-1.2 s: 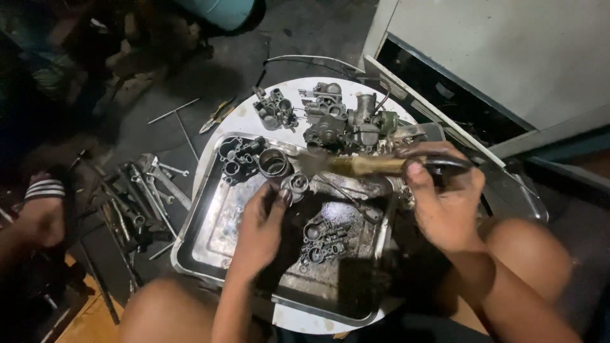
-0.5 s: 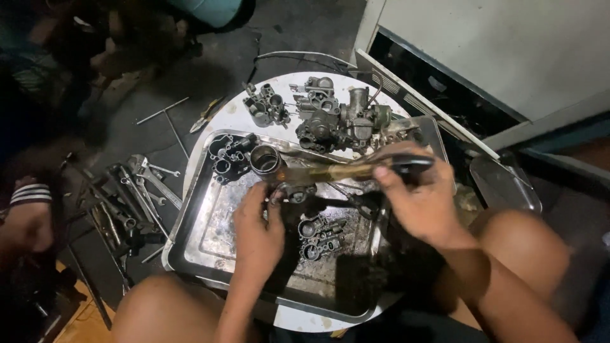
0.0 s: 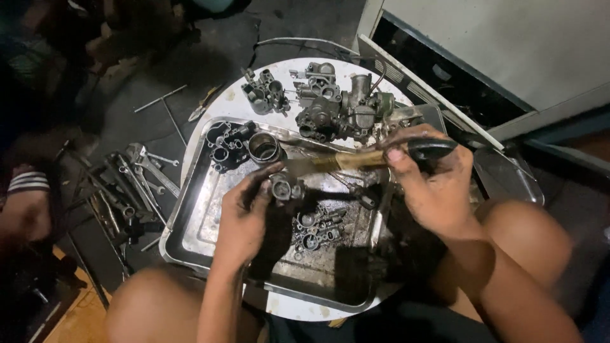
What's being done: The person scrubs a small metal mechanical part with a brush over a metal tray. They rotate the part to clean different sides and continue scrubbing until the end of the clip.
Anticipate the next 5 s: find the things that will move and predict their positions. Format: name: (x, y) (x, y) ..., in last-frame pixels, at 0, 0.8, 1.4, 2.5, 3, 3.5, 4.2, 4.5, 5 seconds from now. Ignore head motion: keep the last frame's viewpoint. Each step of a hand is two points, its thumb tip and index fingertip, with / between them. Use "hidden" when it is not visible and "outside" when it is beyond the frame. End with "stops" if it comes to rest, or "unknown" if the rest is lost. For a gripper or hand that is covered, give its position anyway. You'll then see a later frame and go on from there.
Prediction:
wooden brush with black handle end: (370, 158) (378, 158) (383, 157) (389, 161) (360, 168) (365, 158) (372, 169) (370, 172) (371, 176)
small metal valve part with orange bowl: (284, 189) (290, 190) (279, 185) (288, 187) (283, 182) (277, 182) (265, 195) (259, 196) (279, 197)
left hand: (272, 193)/(282, 172) (275, 196)/(279, 176) (260, 191)/(268, 194) (275, 183)/(279, 176) (273, 187)/(271, 165) (278, 199)/(272, 180) (269, 208)/(256, 188) (266, 208)/(252, 189) (279, 203)/(272, 194)
right hand: (384, 148)/(386, 153) (389, 147)/(392, 152) (398, 157)/(397, 151) (414, 163)/(409, 154) (374, 180)/(375, 173) (375, 161)/(373, 156) (377, 175)/(373, 167) (373, 177)/(368, 168) (375, 178)/(370, 172)

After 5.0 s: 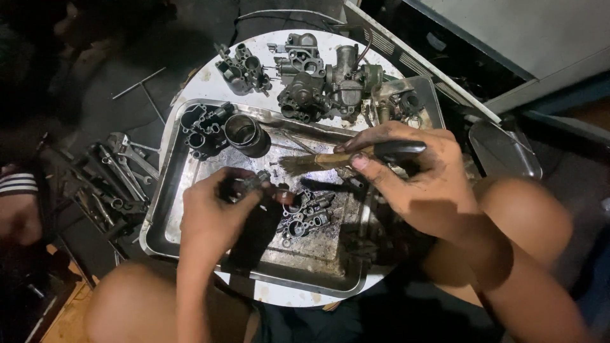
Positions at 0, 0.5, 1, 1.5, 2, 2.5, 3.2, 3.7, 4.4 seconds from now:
wooden brush with black handle end: (351, 158) (357, 157) (328, 183) (326, 193) (329, 189) (322, 175) (313, 178) (353, 156) (373, 147)
small metal valve part with orange bowl: (260, 185) (270, 176) (267, 168) (265, 167) (263, 164) (245, 166) (230, 167) (179, 165) (192, 165)
left hand: (260, 191)/(253, 181) (259, 179)/(264, 171) (253, 175)/(261, 172) (255, 175)/(258, 169) (252, 172)/(264, 167) (236, 182)/(250, 168) (233, 210)/(225, 178) (153, 173)/(180, 165) (206, 172)/(186, 177)
right hand: (355, 161)/(350, 154) (380, 172)/(389, 152) (339, 198)/(338, 207) (337, 209)/(332, 200) (366, 213)/(344, 199) (346, 191)/(344, 185) (384, 201)/(360, 192) (409, 189)/(426, 170) (409, 176)/(433, 195)

